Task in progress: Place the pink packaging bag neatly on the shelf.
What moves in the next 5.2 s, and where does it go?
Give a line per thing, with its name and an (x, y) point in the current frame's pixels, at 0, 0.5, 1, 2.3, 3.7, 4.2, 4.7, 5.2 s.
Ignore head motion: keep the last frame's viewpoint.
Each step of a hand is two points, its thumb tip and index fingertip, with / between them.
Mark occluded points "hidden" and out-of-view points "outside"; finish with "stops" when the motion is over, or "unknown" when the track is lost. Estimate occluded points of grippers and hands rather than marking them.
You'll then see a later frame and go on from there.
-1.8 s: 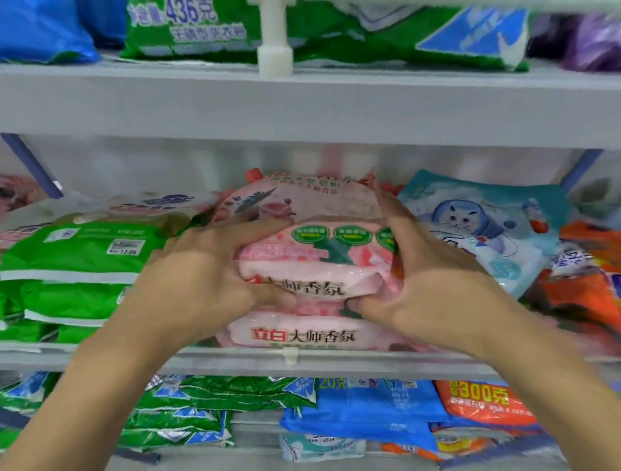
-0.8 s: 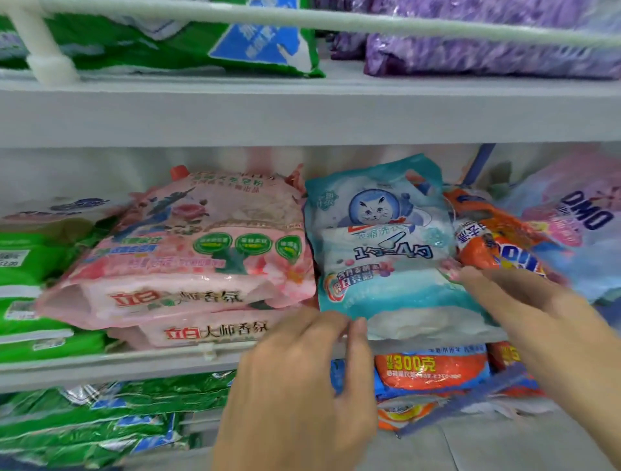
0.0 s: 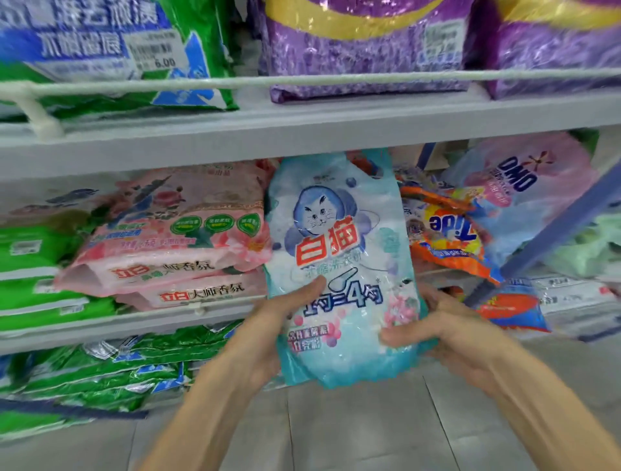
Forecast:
teal White Cat detergent pouch: (342, 267) (401, 351) hidden hidden outside outside outside outside
left hand: (335, 285)/(335, 283) (376, 388)/(359, 372) outside unknown
right hand: (382, 347)/(369, 298) (441, 454)/(403, 384) outside unknown

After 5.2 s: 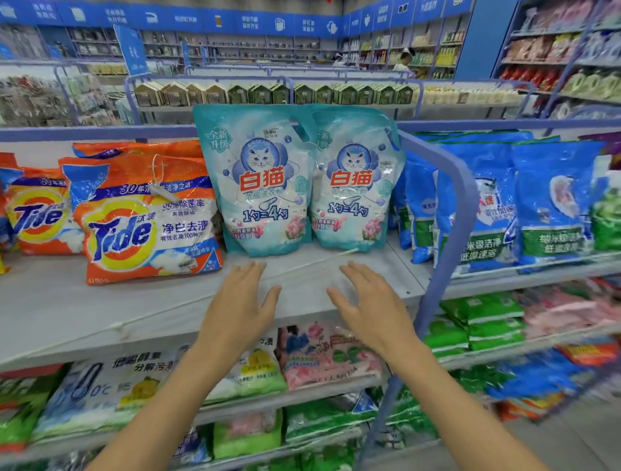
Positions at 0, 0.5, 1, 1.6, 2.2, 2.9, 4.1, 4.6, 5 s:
small orange Tide bag: hidden hidden hidden hidden outside outside outside outside (619, 296)
small orange Tide bag: hidden outside outside outside outside outside outside outside (620, 297)
left hand: (277, 286)/(261, 260) (486, 419)/(450, 379) outside/(610, 413) outside outside outside outside outside (614, 278)/(598, 280)
right hand: (332, 287)/(343, 262) (572, 429)/(572, 392) outside outside outside outside outside outside (618, 282)/(609, 268)

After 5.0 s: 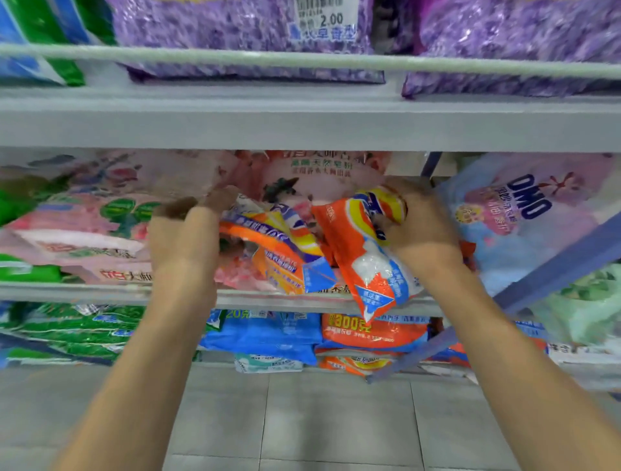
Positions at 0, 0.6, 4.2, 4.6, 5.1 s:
small orange Tide bag: (272, 241) (248, 246) hidden hidden outside
small orange Tide bag: (378, 251) (394, 242) hidden outside outside
left hand: (235, 194)/(220, 196) (379, 293)/(284, 261) unknown
right hand: (379, 219)/(384, 189) (388, 252)/(396, 265) unknown

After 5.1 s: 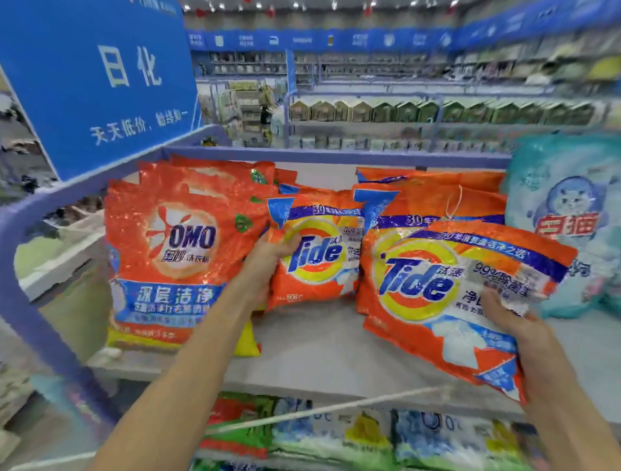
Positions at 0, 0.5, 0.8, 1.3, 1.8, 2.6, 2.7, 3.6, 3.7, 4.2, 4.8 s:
small orange Tide bag: (315, 250) (313, 246) (315, 248) (314, 248) (318, 244) (314, 195) stops
small orange Tide bag: (458, 296) (438, 308) (442, 322) (442, 324) (437, 327) (320, 248) (314, 248) (315, 260) stops
left hand: (305, 244)/(305, 231) (289, 196)/(309, 213) (294, 194)/(289, 197) (343, 227)/(331, 214) (337, 227)/(332, 201) (286, 244)/(285, 240) (279, 234)/(274, 230) (305, 298)/(259, 237) (304, 298)/(257, 237) (277, 300)/(266, 243) (270, 291)/(274, 243)
right hand: (483, 298)/(469, 280) (455, 309)/(445, 295) (457, 317)/(449, 306) (456, 325)/(450, 308) (446, 327)/(451, 315) (347, 220)/(343, 233) (340, 218)/(337, 237) (324, 300)/(346, 268) (320, 303)/(346, 271) (332, 303)/(356, 273) (336, 299)/(345, 250)

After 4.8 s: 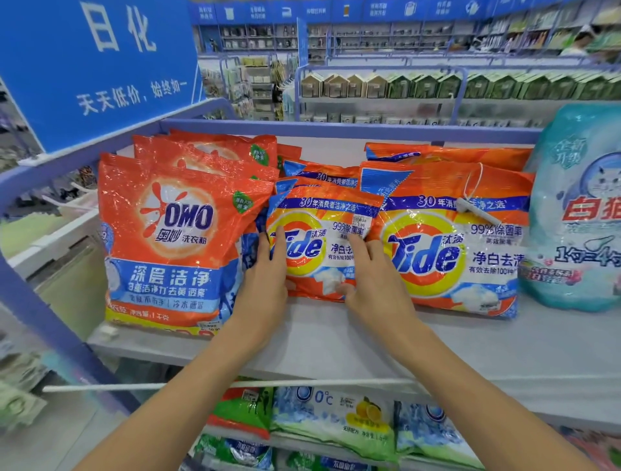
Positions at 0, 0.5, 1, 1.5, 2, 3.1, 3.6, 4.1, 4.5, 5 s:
small orange Tide bag: (318, 241) (318, 240) (307, 249) stops
green and white White Cat detergent bag: (437, 432) (437, 432) (437, 432) (437, 432) (437, 432) (437, 432) (471, 409) (462, 413) (405, 401) (409, 398)
left hand: (271, 274)/(275, 223) (287, 293)/(278, 249) (237, 454)/(229, 385) outside outside outside (433, 411)/(401, 397) (443, 386)/(418, 388) (393, 383)/(376, 385) (380, 378)/(345, 366)
right hand: (340, 284)/(350, 232) (355, 298)/(363, 242) (380, 465)/(409, 401) outside outside outside (501, 416)/(507, 411) (479, 411)/(475, 401) (423, 384)/(423, 369) (448, 378)/(449, 370)

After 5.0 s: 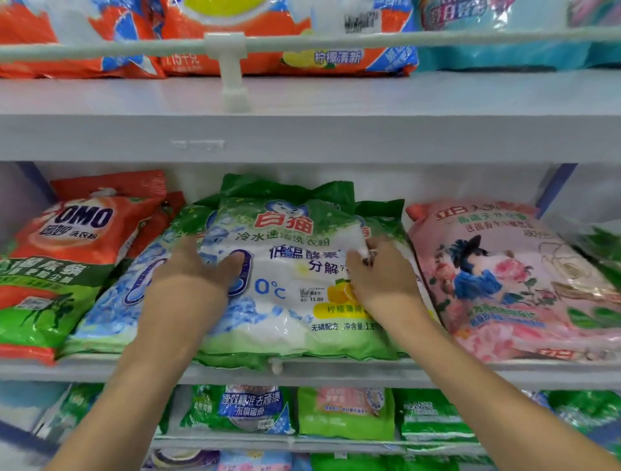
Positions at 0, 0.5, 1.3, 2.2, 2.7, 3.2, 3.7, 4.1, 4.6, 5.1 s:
green and white White Cat detergent bag: (286, 272) (287, 265) (345, 277) (345, 277) (345, 277) (345, 277) (345, 277) hidden hidden hidden
pink floral soap powder pouch with spout: (509, 279) (509, 279) (497, 283) (517, 291) (607, 466) outside hidden hidden hidden outside
left hand: (244, 250)/(201, 247) (252, 271)/(233, 255) (510, 277)/(472, 271) (546, 246)/(539, 250) outside/(608, 439) unknown
right hand: (351, 248)/(356, 243) (324, 294)/(336, 259) (554, 276)/(571, 270) outside/(601, 246) outside unknown

